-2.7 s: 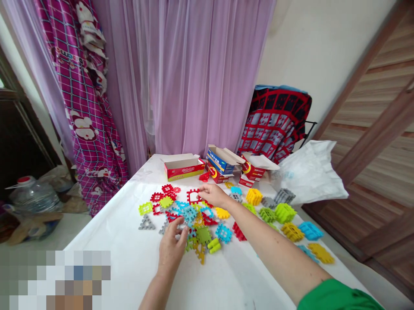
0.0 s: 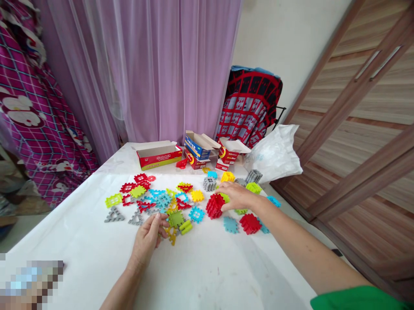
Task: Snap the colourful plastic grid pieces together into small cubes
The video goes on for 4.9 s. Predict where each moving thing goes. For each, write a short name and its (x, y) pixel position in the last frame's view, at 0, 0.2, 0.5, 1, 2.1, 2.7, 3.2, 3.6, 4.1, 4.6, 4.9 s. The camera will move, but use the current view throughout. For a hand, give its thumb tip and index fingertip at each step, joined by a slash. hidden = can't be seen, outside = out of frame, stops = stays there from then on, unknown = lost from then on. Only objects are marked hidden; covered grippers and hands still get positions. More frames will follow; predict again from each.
solid lime square piece: (138, 191) (138, 191) (138, 191) (138, 191) (138, 191) (136, 194) (140, 197) (145, 200) stops
lime triangle piece: hidden hidden hidden hidden hidden (159, 231) (159, 231) (159, 231) (151, 237) (146, 240) (146, 240)
lime ridged piece: (186, 227) (186, 227) (186, 227) (186, 227) (186, 227) (187, 219) (189, 211) (191, 205) stops
left hand: (163, 213)/(166, 219) (162, 213)/(166, 218) (161, 213)/(166, 217) (152, 209)/(157, 214) (154, 218)/(153, 206) (140, 182)/(139, 178) (167, 190)/(168, 185) (181, 191)/(180, 181) (140, 220)/(140, 206) (137, 222)/(138, 215) (138, 222)/(140, 212)
right hand: (221, 210)/(213, 195) (221, 211)/(213, 195) (221, 211)/(214, 197) (220, 196)/(214, 188) (191, 227)/(185, 231) (188, 227)/(183, 230) (190, 224)/(184, 228) (191, 227)/(184, 227) (179, 240)/(171, 239) (166, 255)/(156, 252) (176, 239)/(165, 235)

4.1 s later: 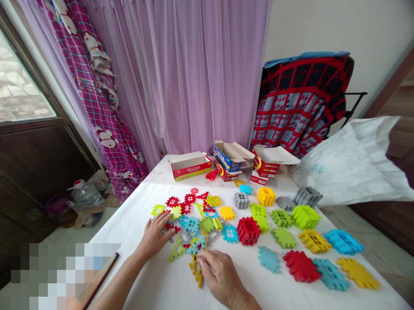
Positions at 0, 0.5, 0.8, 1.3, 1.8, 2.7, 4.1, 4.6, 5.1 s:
red square frame piece: hidden hidden hidden hidden hidden (186, 212) (207, 220) (209, 233) (209, 232)
left hand: (172, 228)/(173, 215) (169, 230)/(170, 223) (170, 231)/(172, 221) (191, 227)/(193, 222) (179, 209)/(181, 206) (186, 217)/(188, 216) (157, 221)/(159, 217) stops
right hand: (204, 260)/(196, 256) (191, 273)/(182, 266) (201, 258)/(191, 251) (211, 249)/(202, 245) (210, 247)/(202, 244) (209, 247)/(201, 245) (202, 227)/(210, 219) (216, 241)/(209, 235) (211, 242)/(207, 229)

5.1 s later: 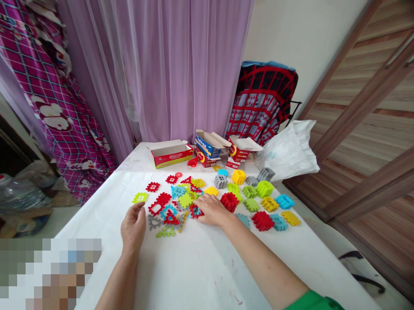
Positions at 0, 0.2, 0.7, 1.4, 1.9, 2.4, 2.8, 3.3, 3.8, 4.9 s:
red square frame piece: (196, 210) (196, 211) (233, 191) (230, 196) (230, 197) stops
right hand: (198, 218)/(194, 208) (197, 219)/(196, 211) (237, 200)/(228, 189) (236, 204)/(227, 194) (237, 204)/(226, 194) (235, 206)/(225, 194) (233, 208)/(227, 199) (234, 211)/(219, 193) (234, 210)/(220, 193) (241, 200)/(230, 189)

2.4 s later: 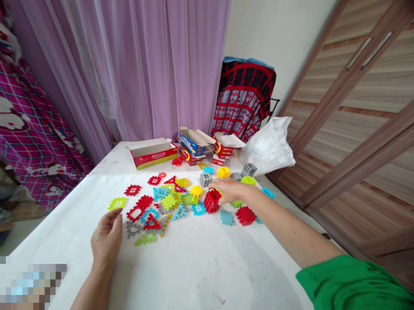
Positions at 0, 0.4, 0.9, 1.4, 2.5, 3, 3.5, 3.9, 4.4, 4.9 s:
right hand: (219, 204)/(209, 193) (217, 206)/(211, 198) (218, 210)/(203, 192) (218, 208)/(204, 192) (225, 197)/(214, 187) (226, 200)/(214, 186) (218, 204)/(202, 189) (218, 203)/(202, 189) (220, 202)/(203, 189) (181, 206)/(174, 202)

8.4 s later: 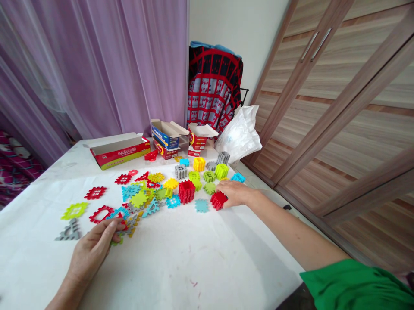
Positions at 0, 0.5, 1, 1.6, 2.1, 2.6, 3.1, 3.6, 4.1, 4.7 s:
red four-hole square piece: (124, 179) (124, 179) (124, 179) (124, 179) (119, 181) (127, 196) (133, 219) (138, 225) (171, 199) (190, 185)
right hand: (221, 208)/(219, 196) (221, 208)/(218, 199) (222, 204)/(212, 192) (128, 194)/(126, 190) (121, 185)/(122, 185) (133, 190)/(130, 191) (142, 212)/(142, 209) (147, 233)/(134, 213) (174, 208)/(166, 193) (191, 195)/(188, 178)

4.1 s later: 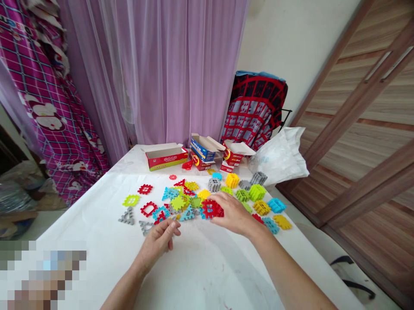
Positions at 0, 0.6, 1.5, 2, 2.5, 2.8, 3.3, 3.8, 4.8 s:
red four-hole square piece: (211, 208) (227, 198) (192, 228) (181, 218) (194, 213) (226, 193) (223, 200) (221, 201) hidden
left hand: (179, 222)/(180, 229) (177, 220)/(178, 228) (185, 225)/(185, 231) (178, 220)/(177, 223) (179, 221)/(181, 223) (178, 220)/(181, 224) (179, 220)/(180, 224) (180, 221)/(180, 225) (159, 210)/(162, 216)
right hand: (213, 217)/(206, 201) (228, 209)/(225, 191) (198, 225)/(180, 217) (195, 221)/(181, 206) (199, 223)/(193, 203) (231, 203)/(222, 187) (229, 207)/(219, 191) (228, 208)/(218, 193) (208, 201)/(202, 198)

